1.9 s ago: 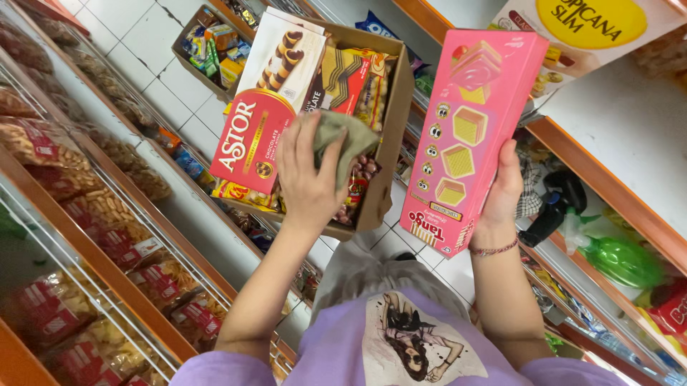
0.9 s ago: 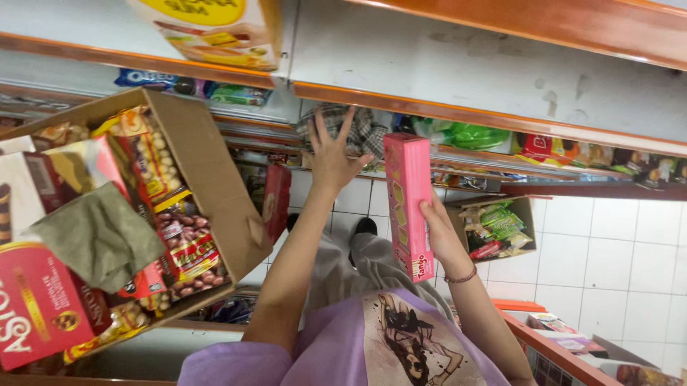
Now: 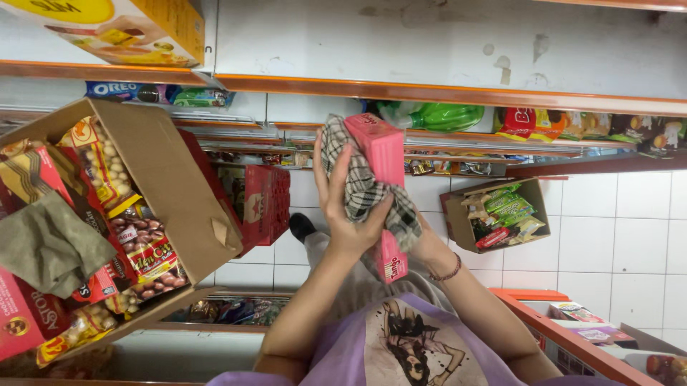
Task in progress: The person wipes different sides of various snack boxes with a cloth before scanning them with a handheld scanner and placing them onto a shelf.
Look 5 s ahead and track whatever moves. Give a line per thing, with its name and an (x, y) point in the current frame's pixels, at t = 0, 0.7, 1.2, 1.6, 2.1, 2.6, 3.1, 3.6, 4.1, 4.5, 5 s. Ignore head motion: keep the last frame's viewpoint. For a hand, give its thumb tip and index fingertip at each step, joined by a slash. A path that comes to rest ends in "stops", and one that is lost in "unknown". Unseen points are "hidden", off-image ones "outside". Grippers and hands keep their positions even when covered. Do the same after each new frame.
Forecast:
pink Tango wafer box: (384, 182) (404, 195) (483, 168) (396, 156) (354, 253) (358, 202) (413, 222) (429, 199) (436, 208) (449, 217) (460, 207)
black-and-white checkered cloth: (365, 184) (421, 192) (379, 260) (340, 289) (229, 284) (342, 242) (273, 68) (235, 48) (279, 56) stops
black handheld barcode scanner: (362, 138) (362, 138) (362, 138) (362, 138) (362, 138) (362, 138) (362, 138) (362, 138) (362, 138) (371, 121) (349, 125)
left hand: (396, 203)/(359, 152) (446, 265)/(483, 221) (372, 293)/(339, 205) (392, 295)/(374, 293) (348, 254)/(311, 221) (383, 248)/(405, 246) (281, 109)/(295, 92) (284, 99)/(245, 57) (348, 181)/(343, 170) (386, 131)/(360, 100) (363, 143)/(347, 131)
right hand: (391, 215)/(382, 188) (456, 180)/(422, 165) (529, 218)/(460, 139) (396, 204)/(430, 132) (361, 221)/(332, 218) (382, 186)/(350, 186) (450, 229)/(416, 206) (467, 204)/(421, 164) (475, 207)/(436, 183) (486, 217)/(455, 202) (501, 204)/(459, 190)

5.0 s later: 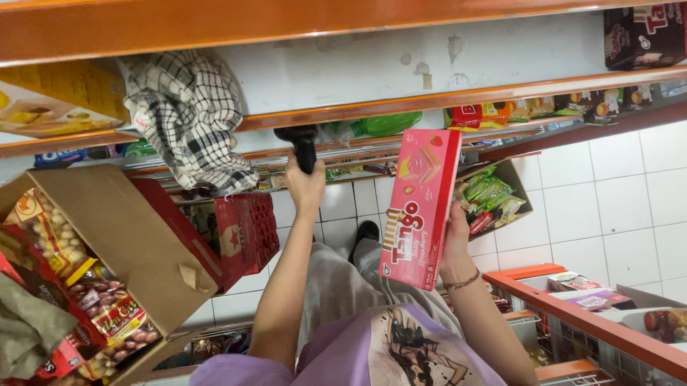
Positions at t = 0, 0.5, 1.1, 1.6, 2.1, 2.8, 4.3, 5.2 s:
pink Tango wafer box: (421, 208) (413, 205) (453, 218) (515, 235) (545, 236) (640, 213) outside (653, 89)
black handheld barcode scanner: (302, 145) (355, 221) (381, 228) (398, 263) (441, 231) (520, 242) (445, 136) (435, 143)
left hand: (320, 160)/(303, 151) (379, 253)/(369, 214) (393, 267)/(390, 244) (379, 288)/(390, 260) (418, 256)/(434, 212) (490, 287)/(522, 206) (456, 168)/(458, 140) (450, 171)/(452, 139)
right hand: (459, 198)/(418, 190) (431, 195)/(408, 197) (484, 213)/(440, 192) (539, 224)/(465, 185) (543, 224)/(487, 197) (556, 241)/(577, 187) (641, 160)/(621, 140) (549, 122)/(580, 87)

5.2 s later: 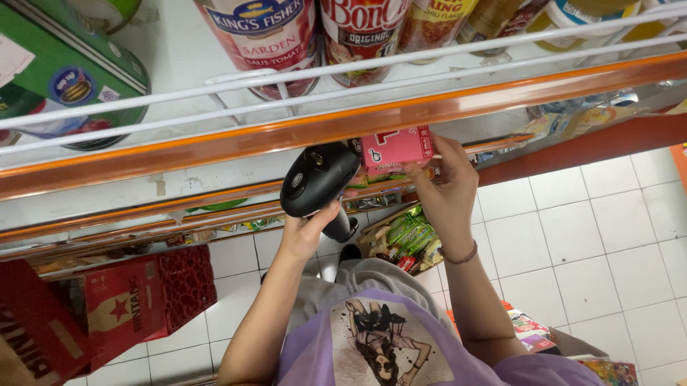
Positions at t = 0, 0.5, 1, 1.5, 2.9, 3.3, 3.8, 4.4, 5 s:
pink Tango wafer box: (395, 146) (385, 142) (379, 144) (384, 142) (386, 157) (386, 157) hidden hidden hidden
black handheld barcode scanner: (320, 183) (319, 182) (317, 185) (327, 181) (327, 192) (263, 231) (128, 239) (102, 220) (26, 358)
left hand: (339, 206)/(339, 178) (340, 203)/(342, 170) (339, 203)/(343, 171) (350, 205)/(355, 182) (349, 220)/(347, 206) (300, 243)/(290, 233) (174, 265)/(135, 235) (142, 240)/(114, 203) outside
right hand: (406, 162)/(424, 133) (409, 150)/(416, 137) (407, 152)/(413, 140) (408, 154)/(413, 135) (425, 166)/(436, 154) (347, 208)/(348, 198) (238, 253)/(229, 247) (201, 260)/(194, 253) (119, 365)/(103, 365)

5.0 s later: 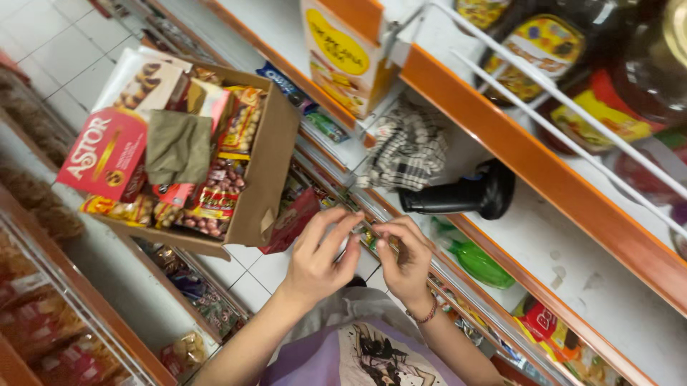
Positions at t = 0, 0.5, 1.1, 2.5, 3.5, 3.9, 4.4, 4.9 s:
olive green cloth: (177, 147) (177, 147) (177, 147) (253, 214) (182, 130) (234, 235) (240, 220) (158, 181)
red and white Astor box: (120, 123) (102, 155) (26, 160) (314, 193) (257, 214) (326, 189) (318, 185) (338, 189)
left hand: (354, 234)/(357, 213) (176, 214)/(122, 181) (129, 236)/(69, 197) (288, 266)/(301, 214) (250, 188)/(249, 135) (282, 265)/(298, 229) (301, 281)/(326, 252) (214, 215)/(225, 197)
right hand: (379, 239)/(376, 229) (235, 222)/(228, 209) (180, 207)/(189, 181) (361, 240)/(342, 204) (277, 231)/(308, 184) (376, 207)/(366, 174) (381, 194)/(351, 168) (403, 194)/(362, 149)

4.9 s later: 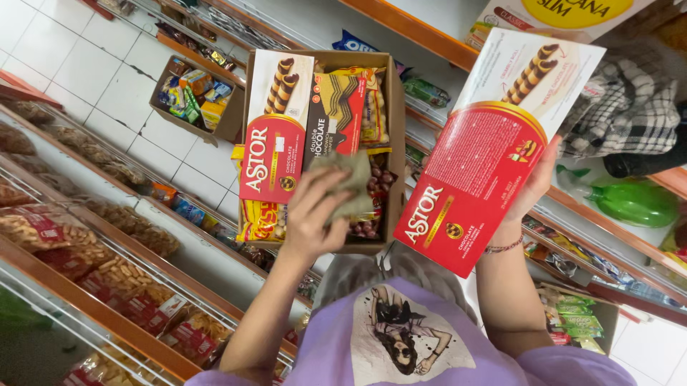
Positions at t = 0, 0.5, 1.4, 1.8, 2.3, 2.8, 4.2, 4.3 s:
olive green cloth: (343, 184) (326, 133) (474, 128) stops
black-and-white checkered cloth: (625, 107) (625, 107) (602, 89) (640, 227) (644, 267) (629, 277) outside (668, 281)
red and white Astor box: (498, 152) (466, 185) (571, 226) (600, 212) (630, 225) (644, 250) (565, 285) (602, 279)
left hand: (340, 211)/(347, 191) (370, 178)/(357, 134) (528, 120)/(547, 80) (571, 298)/(620, 252) (593, 301)/(642, 314) (544, 335)/(602, 326) (647, 287)/outside (589, 333)/(660, 345)
right hand: (562, 143)/(489, 105) (511, 180)/(473, 148) (624, 242)/(590, 200) (629, 254)/(592, 198) (670, 266)/(633, 210) outside/(672, 243) (619, 302)/(599, 261) (640, 315)/(619, 273)

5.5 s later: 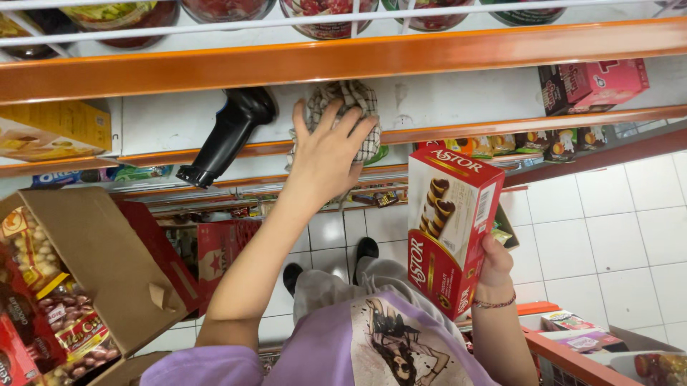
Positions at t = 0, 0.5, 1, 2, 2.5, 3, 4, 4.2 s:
black-and-white checkered cloth: (341, 123) (353, 136) stops
black handheld barcode scanner: (229, 133) (229, 133) (230, 124) (559, 278) (559, 238) (639, 224) (526, 154) (544, 136)
red and white Astor box: (451, 231) (417, 216) (397, 212) (514, 250) (571, 255) (576, 227) (599, 162) (591, 150)
left hand: (356, 162)/(371, 119) (360, 168)/(352, 114) (259, 156)/(221, 109) (418, 289)/(438, 221) (469, 267)/(473, 228) (527, 285)/(535, 226) (474, 194)/(468, 167) (473, 181)/(462, 144)
right hand: (491, 239)/(463, 209) (447, 206)/(418, 189) (421, 201)/(396, 185) (528, 259)/(543, 208) (617, 247)/(560, 197) (636, 264)/(602, 230) (615, 226)/(611, 189) (618, 196)/(614, 163)

